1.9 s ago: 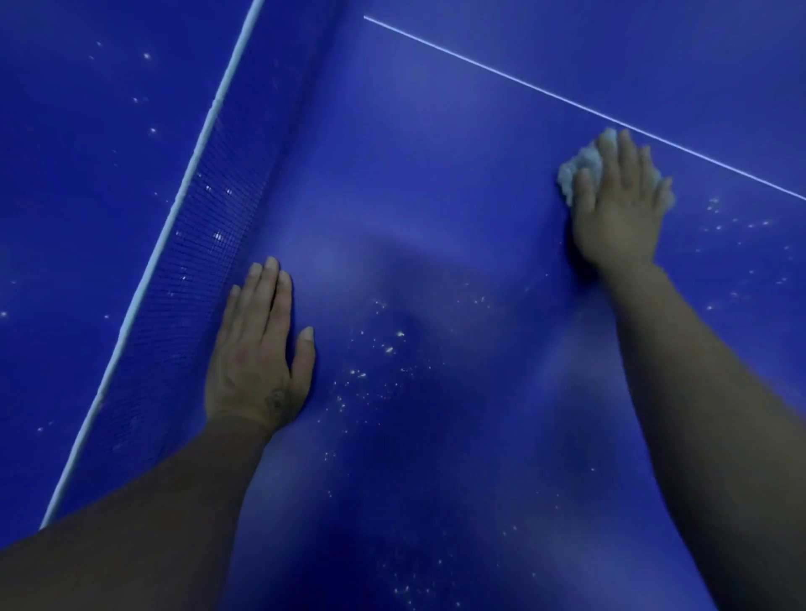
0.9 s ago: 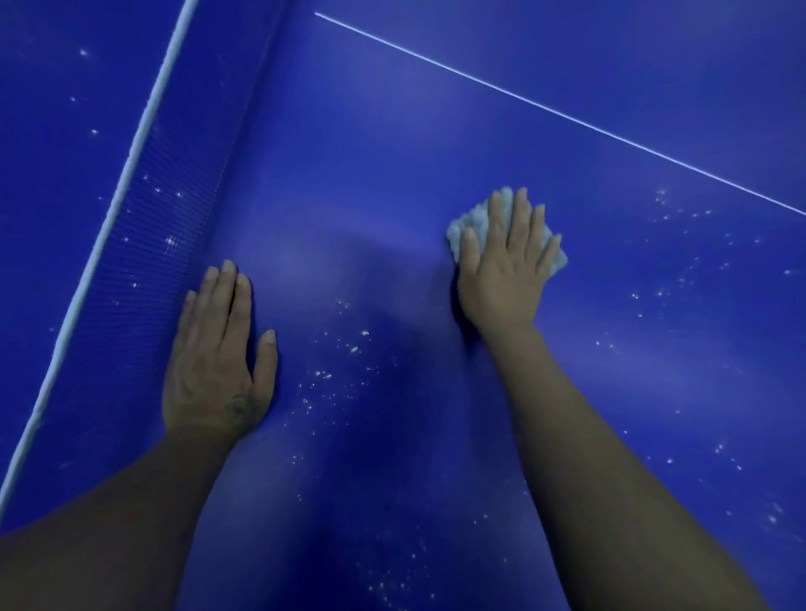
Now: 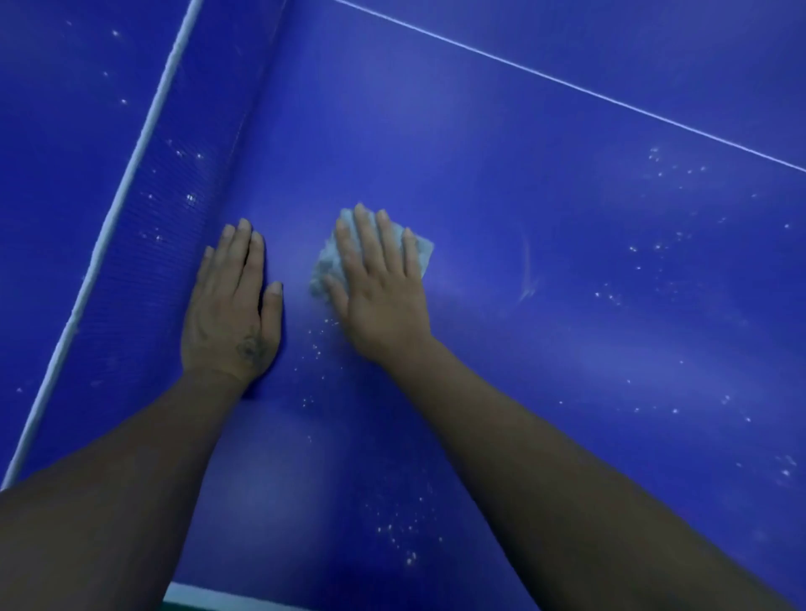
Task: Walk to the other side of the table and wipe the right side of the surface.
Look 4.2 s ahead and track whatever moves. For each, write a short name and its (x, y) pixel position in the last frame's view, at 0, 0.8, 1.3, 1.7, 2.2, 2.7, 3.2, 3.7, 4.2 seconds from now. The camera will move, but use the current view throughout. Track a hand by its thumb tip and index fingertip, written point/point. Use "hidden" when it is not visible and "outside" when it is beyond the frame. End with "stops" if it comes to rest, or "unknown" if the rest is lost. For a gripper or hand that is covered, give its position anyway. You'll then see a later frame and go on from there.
light blue cleaning cloth: (370, 258) (535, 234) (535, 224) (500, 305) (498, 301) (449, 250) (462, 283) (359, 231) (352, 270)
left hand: (267, 282)/(246, 236) (257, 323)/(239, 277) (256, 323)/(239, 276) (256, 321)/(239, 275) (256, 322)/(237, 275) (254, 322)/(237, 274) (253, 320)/(237, 273) (247, 318)/(235, 271) (242, 337)/(229, 293)
right hand: (335, 271)/(352, 220) (493, 293)/(521, 256) (505, 215)/(523, 184) (461, 308)/(490, 263) (468, 296)/(493, 256) (417, 252)/(432, 210) (427, 277)/(460, 237) (314, 234)/(335, 188) (308, 277)/(317, 227)

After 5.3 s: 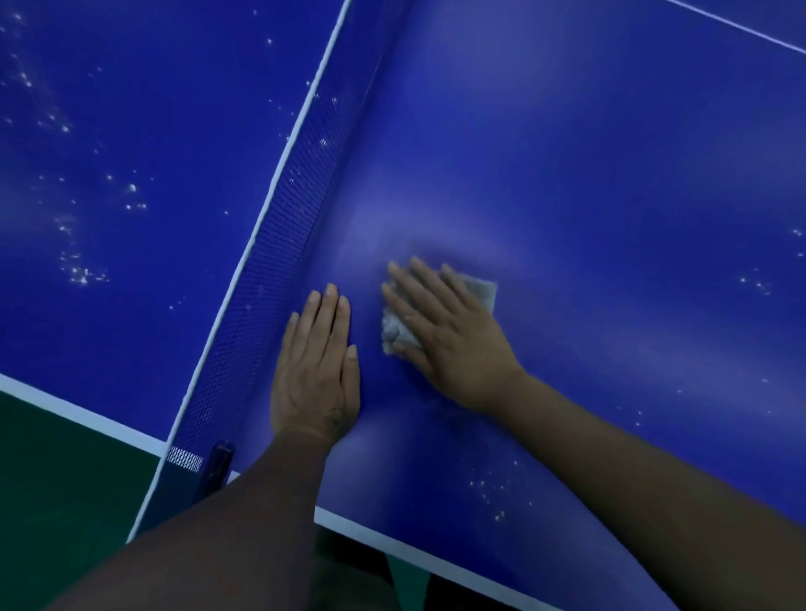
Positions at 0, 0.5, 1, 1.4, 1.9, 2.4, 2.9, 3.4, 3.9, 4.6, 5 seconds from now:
light blue cleaning cloth: (437, 312) (533, 248) (586, 264) (579, 433) (561, 495) (564, 406) (615, 526) (549, 455) (433, 448) (439, 541) (492, 468)
left hand: (344, 345)/(332, 300) (343, 344)/(331, 300) (345, 344)/(331, 299) (354, 345)/(333, 299) (341, 388)/(329, 339) (341, 392)/(329, 343) (343, 393)/(330, 344) (341, 390)/(330, 342) (340, 390)/(329, 344) (343, 392)/(331, 343) (349, 406)/(330, 352)
right hand: (397, 332)/(393, 278) (493, 244)/(508, 198) (542, 255)/(567, 209) (545, 415)/(579, 378) (529, 469)/(574, 436) (531, 386)/(560, 346) (601, 502)/(643, 474) (543, 428)/(585, 406) (402, 467)/(383, 420) (401, 541)/(411, 492) (465, 449)/(494, 408)

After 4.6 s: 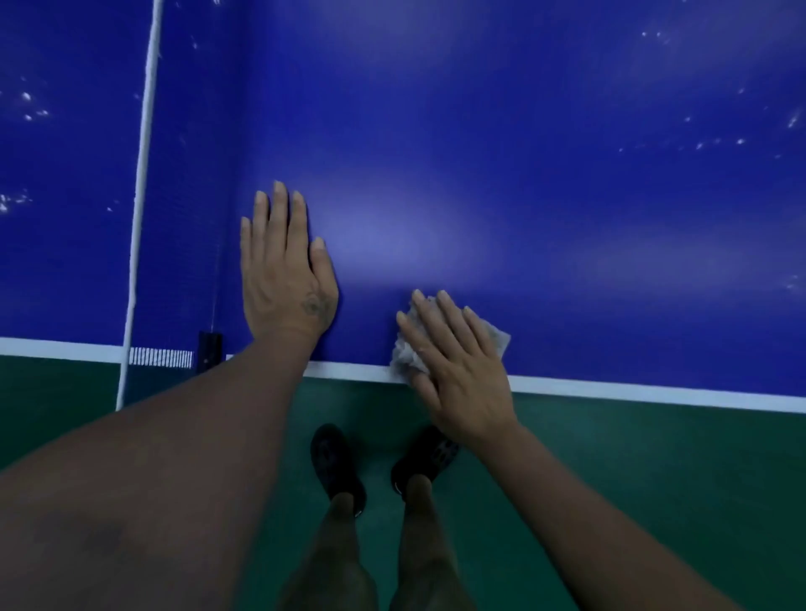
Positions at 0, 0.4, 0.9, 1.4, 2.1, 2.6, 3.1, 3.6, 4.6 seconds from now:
light blue cleaning cloth: (447, 344) (475, 262) (478, 266) (411, 349) (458, 339) (491, 308) (558, 79) outside outside
left hand: (312, 237)/(286, 194) (322, 248)/(286, 198) (322, 249)/(287, 198) (320, 250)/(288, 200) (318, 252)/(289, 205) (377, 254)/(355, 208) (497, 72)/(466, 39) (522, 17)/outside (524, 29)/outside
right hand: (412, 360)/(407, 309) (445, 251)/(461, 206) (452, 252)/(468, 208) (376, 362)/(375, 312) (421, 343)/(455, 297) (460, 321)/(476, 271) (526, 97)/(536, 49) outside outside

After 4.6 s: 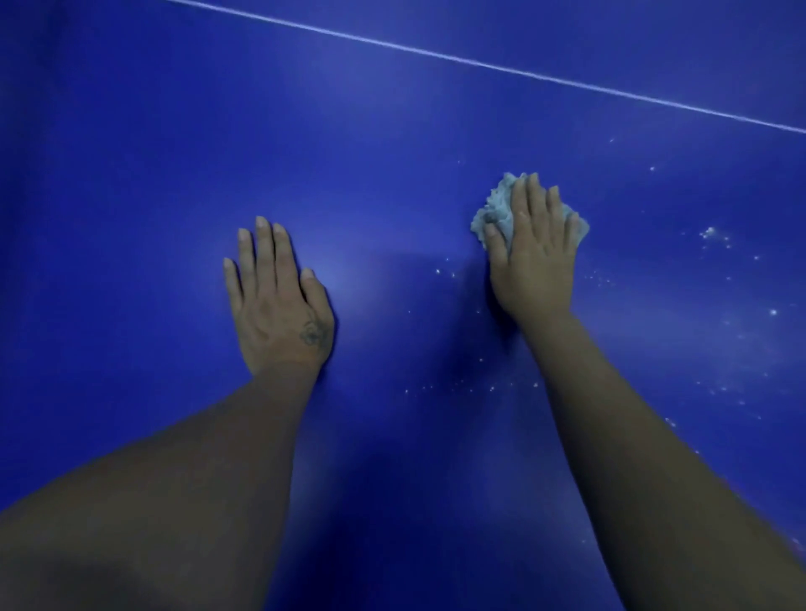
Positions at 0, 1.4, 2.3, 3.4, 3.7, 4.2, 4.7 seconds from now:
light blue cleaning cloth: (528, 223) (412, 298) (522, 313) (426, 318) (394, 403) (497, 363) (502, 460)
left hand: (299, 271)/(265, 229) (312, 267)/(268, 231) (309, 356)/(272, 307) (307, 353)/(272, 306) (307, 352)/(271, 305) (310, 355)/(273, 306) (290, 469)/(267, 416)
right hand: (496, 225)/(528, 185) (401, 321)/(383, 268) (496, 315)/(527, 275) (402, 329)/(404, 279) (367, 425)/(361, 370) (468, 368)/(486, 321) (468, 456)/(500, 412)

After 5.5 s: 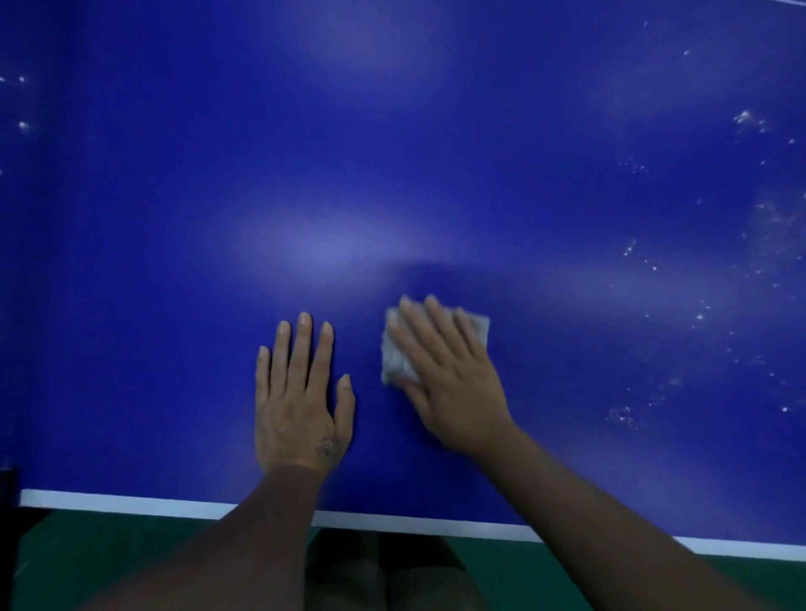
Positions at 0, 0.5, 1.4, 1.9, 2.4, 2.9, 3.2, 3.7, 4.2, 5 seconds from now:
light blue cleaning cloth: (433, 346) (422, 371) (519, 478) (514, 426) (427, 526) (405, 466) (465, 444) (539, 203) (603, 3) (704, 121)
left hand: (337, 375)/(314, 326) (336, 374)/(314, 326) (335, 419)/(316, 368) (335, 416)/(316, 363) (335, 414)/(317, 363) (334, 418)/(315, 366) (358, 410)/(335, 363) (494, 220)/(464, 181) (507, 161)/(471, 125) (505, 166)/(471, 126)
right hand: (407, 364)/(407, 312) (396, 391)/(388, 338) (492, 474)/(503, 430) (486, 420)/(503, 378) (403, 538)/(393, 497) (378, 479)/(378, 434) (435, 457)/(440, 408) (510, 221)/(505, 175) (574, 16)/outside (669, 124)/(697, 83)

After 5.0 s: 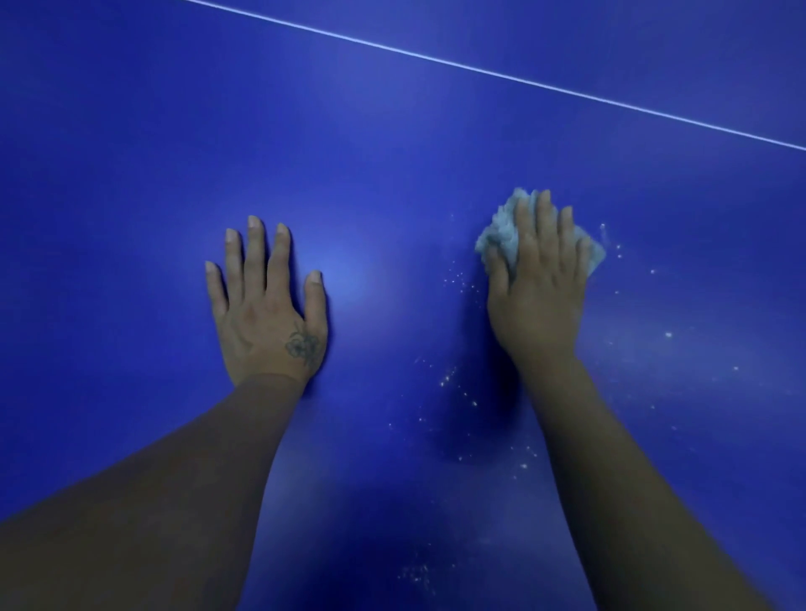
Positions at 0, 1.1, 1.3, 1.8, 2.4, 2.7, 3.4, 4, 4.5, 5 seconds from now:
light blue cleaning cloth: (538, 244) (418, 312) (393, 338) (471, 359) (463, 360) (406, 362) (485, 322) (527, 414) (476, 368) (435, 415)
left hand: (306, 273)/(269, 227) (296, 376)/(271, 326) (296, 377)/(271, 326) (296, 376)/(270, 325) (297, 375)/(272, 324) (295, 374)/(271, 324) (296, 377)/(272, 327) (287, 475)/(268, 421) stops
right hand: (498, 244)/(534, 201) (376, 331)/(390, 276) (364, 360)/(357, 303) (434, 374)/(448, 318) (431, 373)/(439, 317) (377, 380)/(372, 321) (452, 329)/(459, 278) (491, 412)/(517, 363) (440, 367)/(460, 319) (402, 430)/(402, 375)

